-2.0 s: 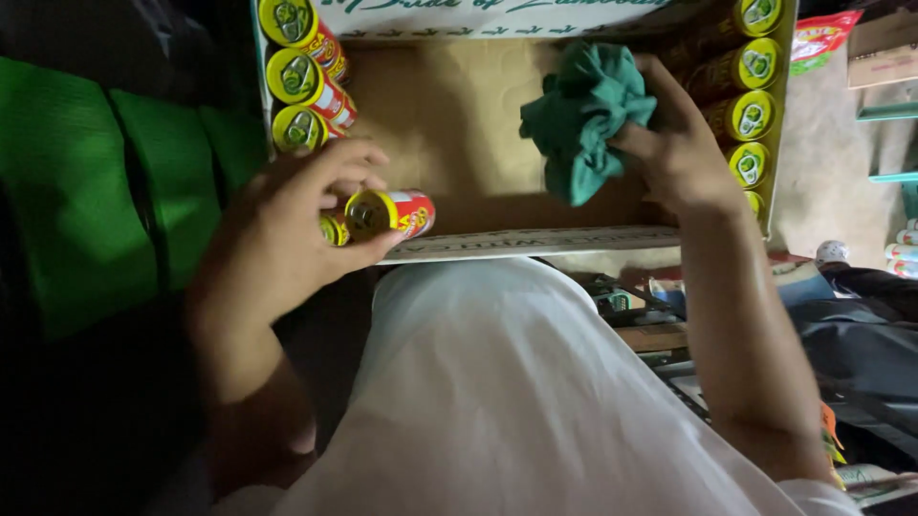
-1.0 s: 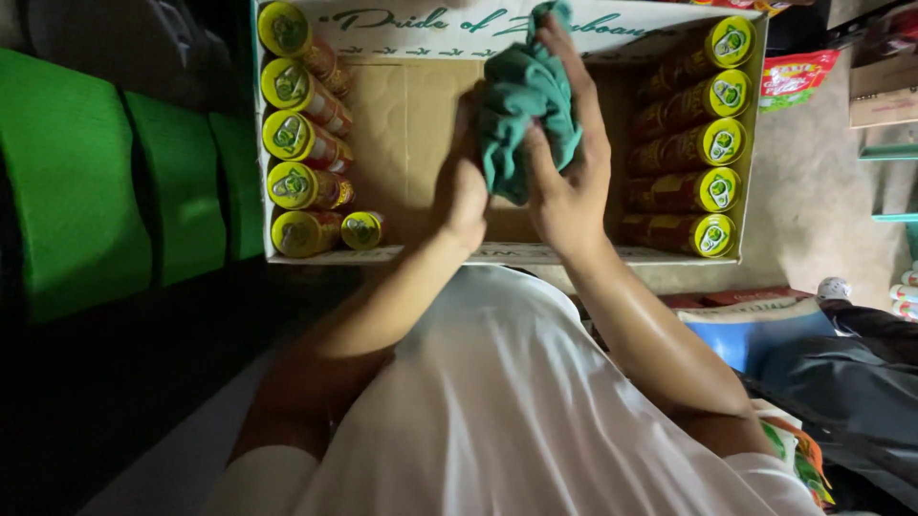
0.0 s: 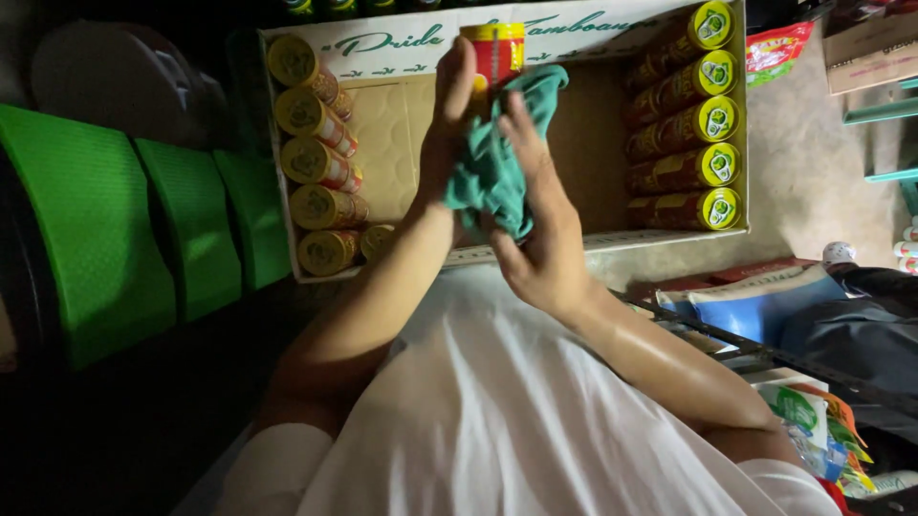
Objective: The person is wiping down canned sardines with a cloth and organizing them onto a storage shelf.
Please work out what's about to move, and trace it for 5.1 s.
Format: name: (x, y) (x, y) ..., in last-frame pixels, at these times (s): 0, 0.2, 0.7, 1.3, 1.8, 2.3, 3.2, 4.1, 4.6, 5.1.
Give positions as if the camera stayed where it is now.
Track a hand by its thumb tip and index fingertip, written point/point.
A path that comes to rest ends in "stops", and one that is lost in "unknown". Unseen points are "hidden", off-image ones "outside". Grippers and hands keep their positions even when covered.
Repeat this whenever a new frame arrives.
green cloth: (499, 158) (548, 103) (536, 107) (506, 155) (497, 160) (534, 144) (516, 157) (515, 152) (576, 139) (575, 157)
red sardine can with yellow lid: (493, 60) (500, 82) (479, 74) (450, 62) (478, 64) (484, 81) (475, 125) (480, 113) (470, 102) (502, 121)
left hand: (483, 94)/(473, 41) (464, 92)/(507, 64) (479, 97)/(512, 80) (423, 53)/(472, 42) (458, 85)/(497, 83) (470, 91)/(508, 78) (500, 146)/(494, 93) (468, 127)/(492, 92) (489, 138)/(451, 58) (469, 119)/(490, 92)
right hand: (515, 205)/(531, 101) (537, 160)/(562, 83) (534, 155)/(570, 69) (512, 201)/(513, 123) (517, 209)/(497, 158) (518, 212)/(517, 157) (510, 227)/(536, 156) (503, 228)/(515, 147) (543, 196)/(578, 104) (526, 196)/(533, 130)

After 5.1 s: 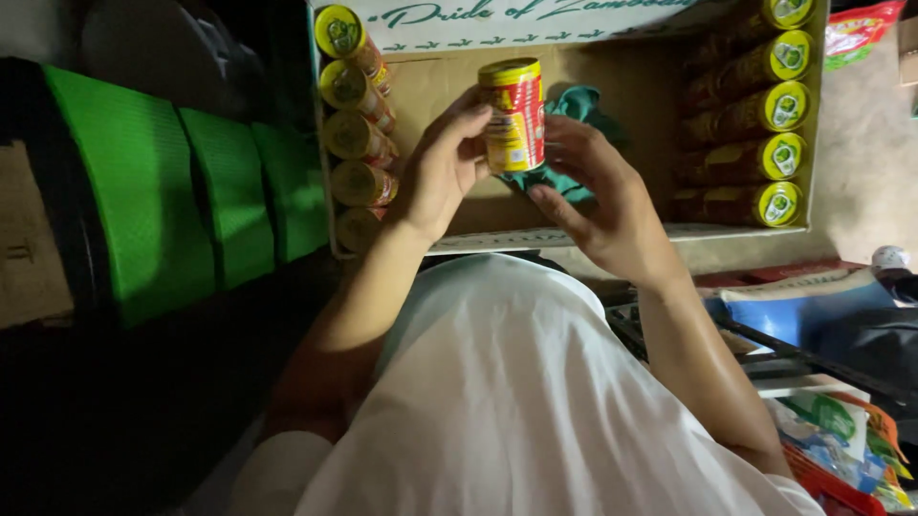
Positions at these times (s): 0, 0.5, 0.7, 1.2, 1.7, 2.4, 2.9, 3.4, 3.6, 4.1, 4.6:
red sardine can with yellow lid: (512, 115) (533, 113) (565, 109) outside hidden hidden hidden hidden outside hidden hidden
left hand: (478, 112)/(502, 84) (543, 109)/(558, 70) (585, 107)/(584, 37) outside outside outside outside outside outside outside (423, 178)/(413, 139)
right hand: (534, 195)/(543, 126) (560, 189)/(572, 132) (592, 175)/(604, 133) (702, 70)/outside unknown

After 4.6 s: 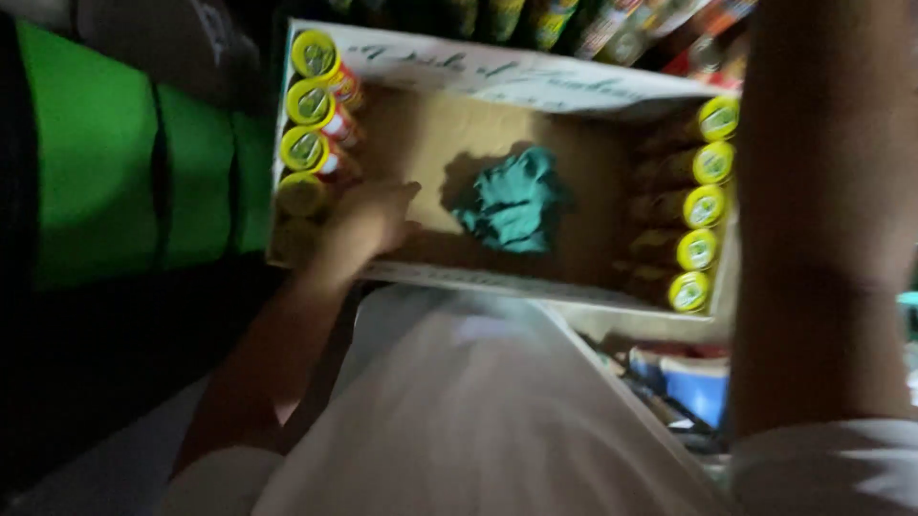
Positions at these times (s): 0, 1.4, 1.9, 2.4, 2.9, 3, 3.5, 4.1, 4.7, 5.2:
green cloth: (509, 201) (478, 173) (573, 153) (569, 147) (524, 162) (516, 165) (529, 159) (547, 155) (568, 195) (561, 188)
red sardine can with yellow lid: hidden (508, 131) (497, 140) (514, 170) (483, 178) (483, 181) (487, 199) (498, 182) (502, 152) (483, 159)
left hand: (420, 227)/(418, 191) (467, 127)/(504, 140) (494, 125)/(518, 106) (498, 137)/(536, 131) (477, 107)/(502, 83) (471, 113)/(502, 95) (473, 122)/(514, 103) (475, 120)/(528, 136) (495, 142)/(511, 132) (480, 154)/(484, 136)

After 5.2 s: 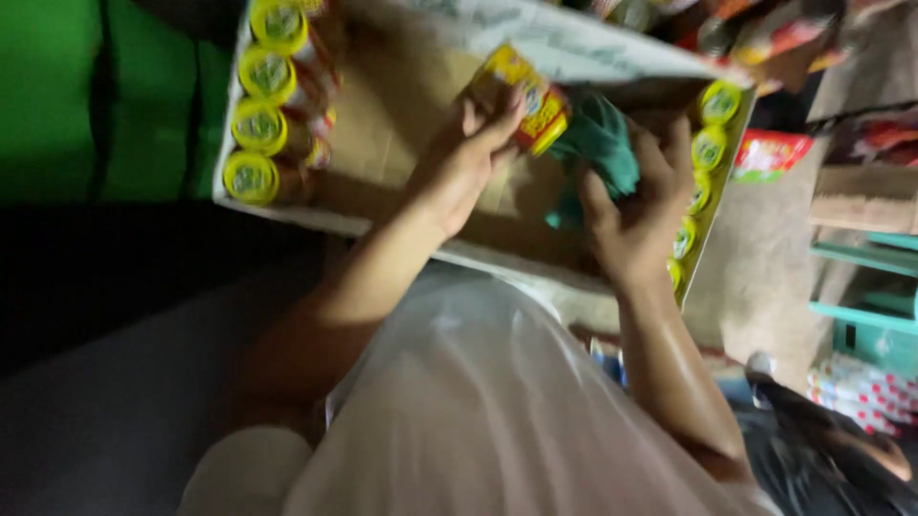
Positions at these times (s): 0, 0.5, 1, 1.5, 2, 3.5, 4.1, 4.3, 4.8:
green cloth: (595, 146) (565, 191) (582, 229) (561, 180) (518, 165) (573, 149) stops
red sardine can with yellow lid: (522, 100) (542, 87) (561, 77) (546, 130) (518, 108) (551, 122) outside outside outside
left hand: (513, 99)/(514, 83) (530, 89)/(536, 72) (566, 120)/(573, 44) (533, 168)/(577, 102) (518, 159)/(546, 77) (501, 119)/(525, 112) (637, 67)/(669, 1) outside outside
right hand: (582, 171)/(604, 121) (576, 184)/(583, 156) (637, 200)/(628, 182) (556, 215)/(586, 154) (529, 194)/(544, 152) (536, 147)/(581, 124) (737, 27)/outside outside outside

